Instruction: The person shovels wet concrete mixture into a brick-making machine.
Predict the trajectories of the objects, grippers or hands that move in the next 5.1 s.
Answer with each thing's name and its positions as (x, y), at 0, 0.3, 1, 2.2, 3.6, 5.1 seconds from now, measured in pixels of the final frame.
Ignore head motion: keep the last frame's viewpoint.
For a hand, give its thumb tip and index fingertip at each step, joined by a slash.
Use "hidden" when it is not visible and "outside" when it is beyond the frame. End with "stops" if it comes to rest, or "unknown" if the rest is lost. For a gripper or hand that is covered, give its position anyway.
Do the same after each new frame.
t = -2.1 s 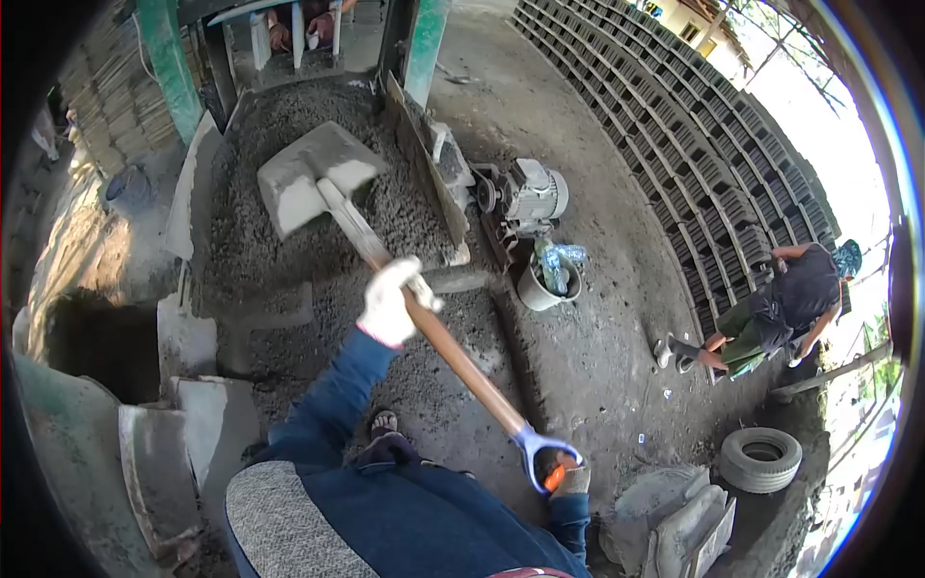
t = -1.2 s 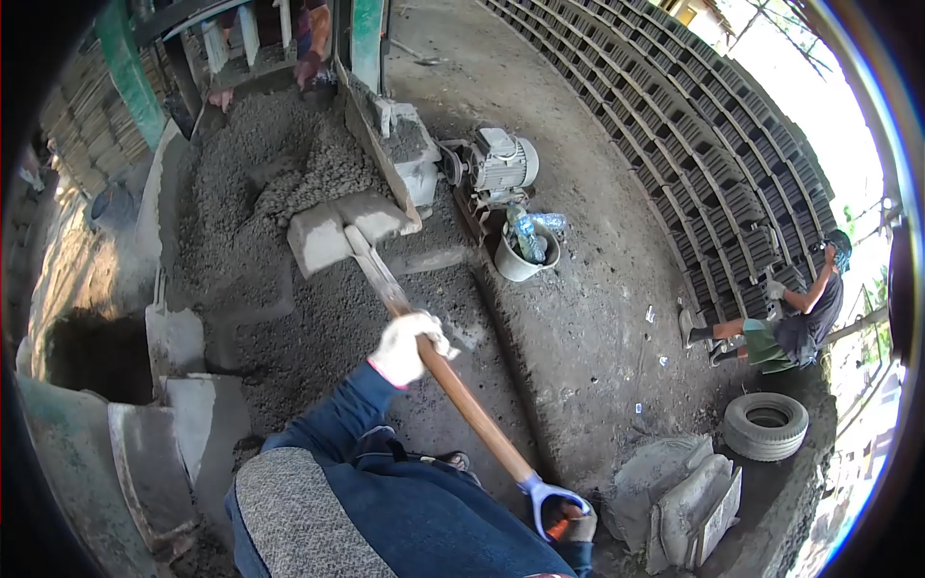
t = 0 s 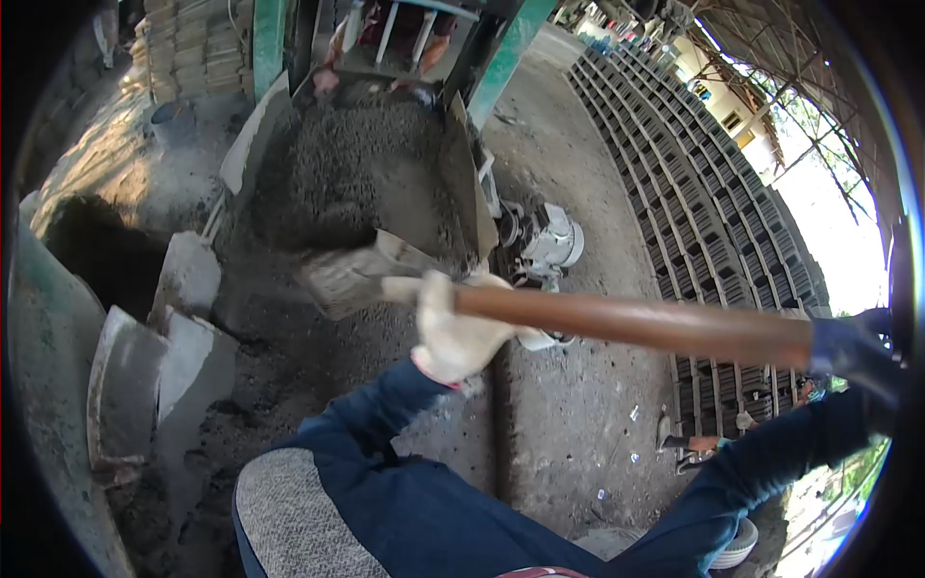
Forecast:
wooden-shafted shovel with blue D-handle: (506, 303) (438, 200) (415, 419) outside (360, 564) (360, 575)
left hand: (428, 270)/(511, 293) (369, 163)/(395, 175) (380, 396)/(391, 409) outside outside outside

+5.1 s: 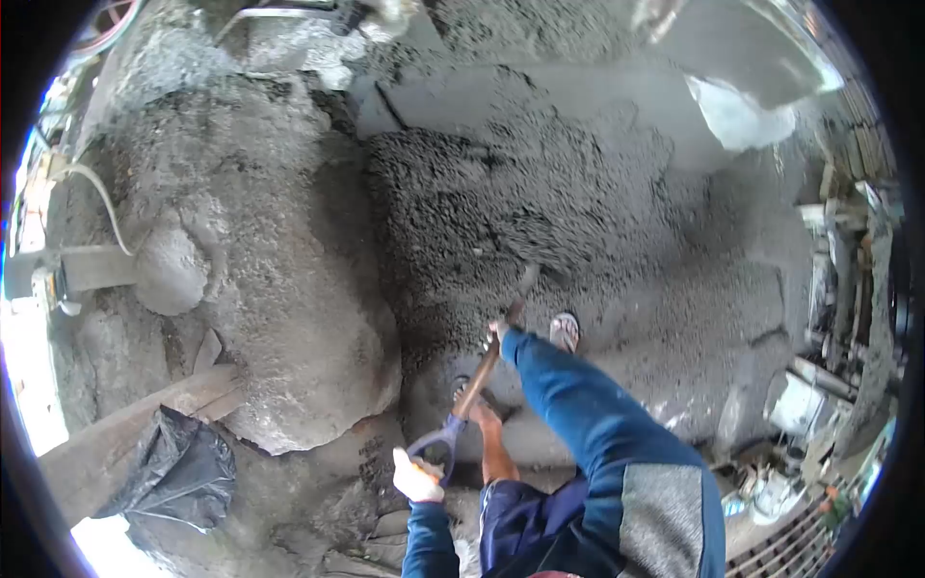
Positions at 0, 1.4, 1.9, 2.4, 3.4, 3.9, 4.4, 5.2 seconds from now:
wooden-shafted shovel with blue D-handle: (491, 354) hidden (511, 442) (434, 428) (720, 392) hidden (749, 474) (735, 497)
left hand: (394, 451)/(416, 469) (730, 566)/(747, 553) (400, 533)/(418, 538) (407, 543)/(419, 534) (456, 466)/(489, 478) unknown

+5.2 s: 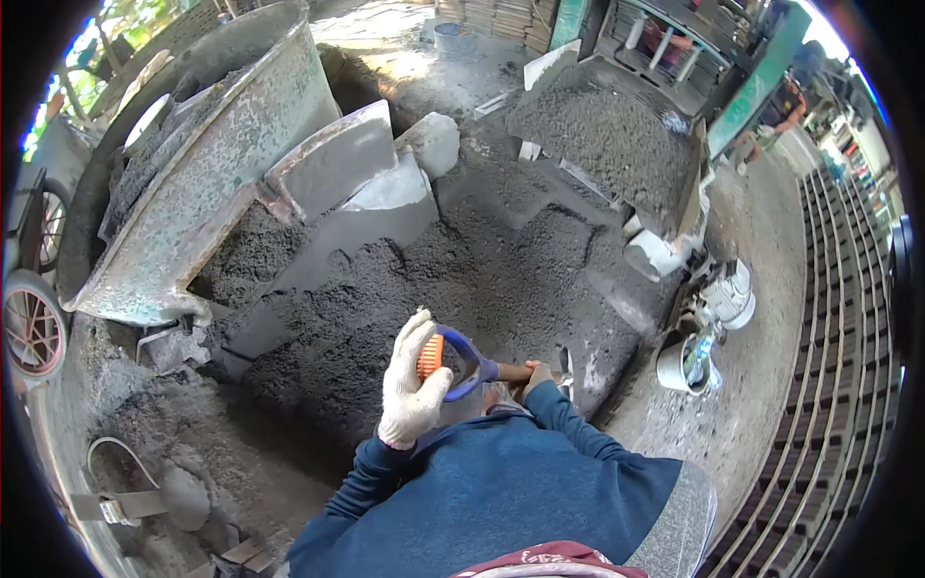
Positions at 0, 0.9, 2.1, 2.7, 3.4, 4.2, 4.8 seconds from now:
wooden-shafted shovel with blue D-handle: (509, 373) (421, 152) (493, 116) (499, 120) (490, 111) (457, 112) (467, 117)
left hand: (443, 373)/(434, 327) (384, 166)/(359, 146) (468, 110)/(465, 110) (469, 122)/(467, 122) (459, 99)/(458, 100) (427, 95)/(427, 95) (436, 122)/(435, 123)
right hand: (530, 362)/(529, 365) (428, 154)/(430, 156) (499, 125)/(501, 134) (505, 127)/(511, 137) (497, 122)/(501, 132) (466, 124)/(466, 130) (471, 123)/(474, 130)

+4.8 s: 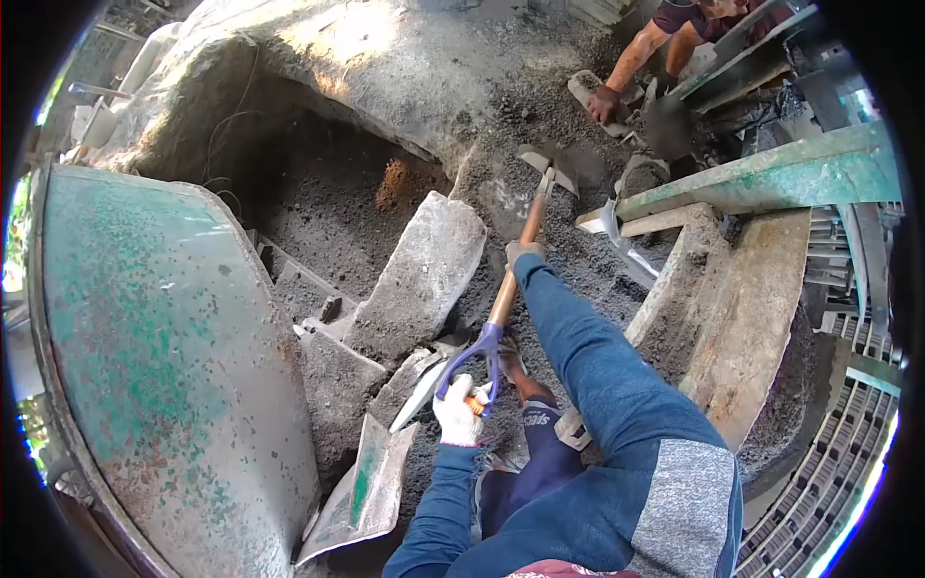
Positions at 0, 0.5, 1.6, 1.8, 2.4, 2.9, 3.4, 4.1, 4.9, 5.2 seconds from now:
wooden-shafted shovel with blue D-handle: (515, 272) (564, 228) (537, 221) (519, 225) (502, 207) (478, 254) (525, 270) (509, 462) (532, 467) (549, 471)
left hand: (467, 377)/(466, 379) (520, 310)/(522, 309) (471, 276)/(472, 272) (442, 263)/(441, 262) (416, 231)/(416, 232) (383, 329)/(374, 324) (507, 378)/(507, 376) (484, 567)/(483, 560) (512, 553)/(512, 549) (523, 559)/(522, 552)
right hand: (514, 242)/(520, 250) (561, 201)/(569, 211) (544, 188)/(562, 197) (537, 198)/(547, 208) (513, 182)/(519, 191) (484, 220)/(497, 228) (517, 247)/(540, 246) (500, 451)/(513, 442) (515, 460)/(526, 447) (534, 465)/(540, 454)

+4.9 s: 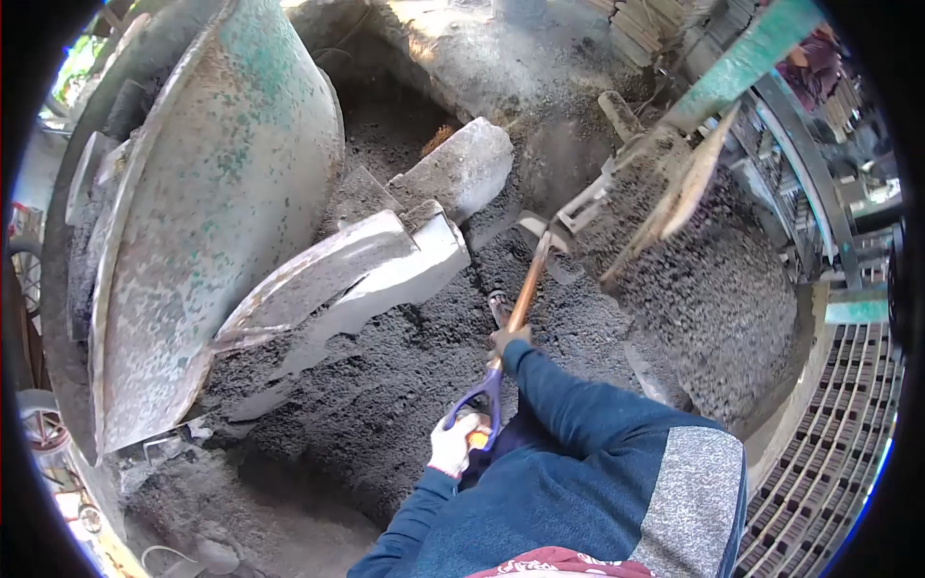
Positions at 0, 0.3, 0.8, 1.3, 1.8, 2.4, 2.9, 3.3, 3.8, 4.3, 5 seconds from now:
wooden-shafted shovel with blue D-handle: (517, 318) (535, 324) (559, 231) (617, 370) (620, 332) (629, 331) (631, 320) (645, 403) (549, 500) (607, 534) (719, 455)
left hand: (476, 419)/(477, 414) (486, 439)/(486, 433) (442, 494)/(448, 503) (447, 414)/(448, 411) (417, 493)/(421, 501) (428, 446)/(432, 448) (429, 510)/(432, 514) (431, 469)/(433, 469) (554, 455)/(551, 461) (629, 576)/(628, 574) (766, 376)/(761, 375)
right hand: (496, 332)/(510, 324) (515, 338)/(523, 331) (567, 266)/(570, 257) (621, 392)/(625, 369) (619, 340)/(622, 324) (629, 347)/(633, 337) (632, 336)/(630, 333) (642, 424)/(649, 411) outside outside (620, 577)/(617, 573)

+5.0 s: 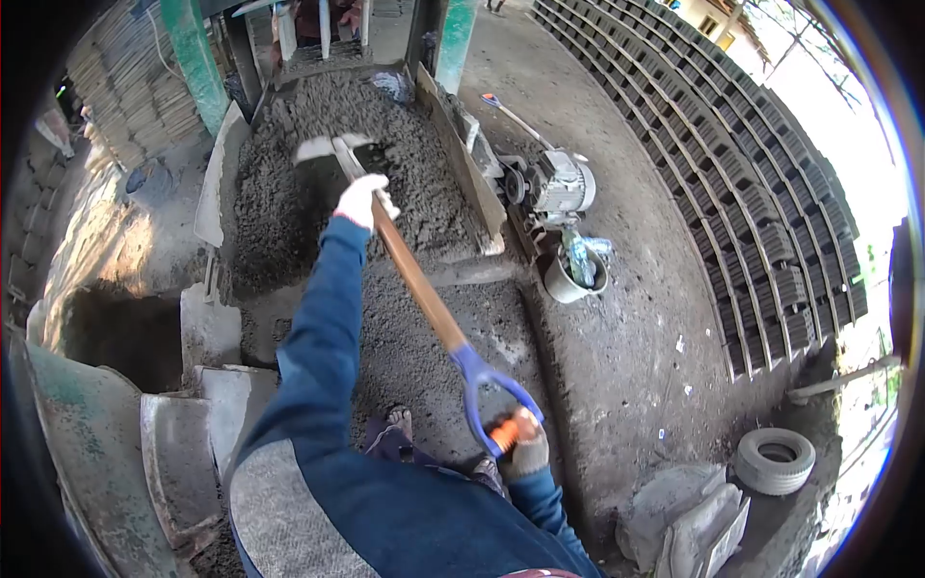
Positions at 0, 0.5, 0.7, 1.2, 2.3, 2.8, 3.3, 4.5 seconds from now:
wooden-shafted shovel with blue D-handle: (402, 260) (507, 376) (514, 392) (447, 264) (388, 216) (436, 229) (483, 489) outside
left hand: (381, 178)/(381, 183) (543, 378)/(540, 382) (546, 390)/(544, 392) (420, 161)/(419, 170) (309, 195)/(354, 197) (399, 178)/(401, 182) (431, 510)/(446, 511) outside
right hand: (518, 417)/(513, 417) (606, 515)/(601, 508) (610, 532)/(607, 528) (533, 418)/(528, 417) (852, 212)/(885, 203) (609, 313)/(609, 314) (564, 376)/(560, 368) unknown

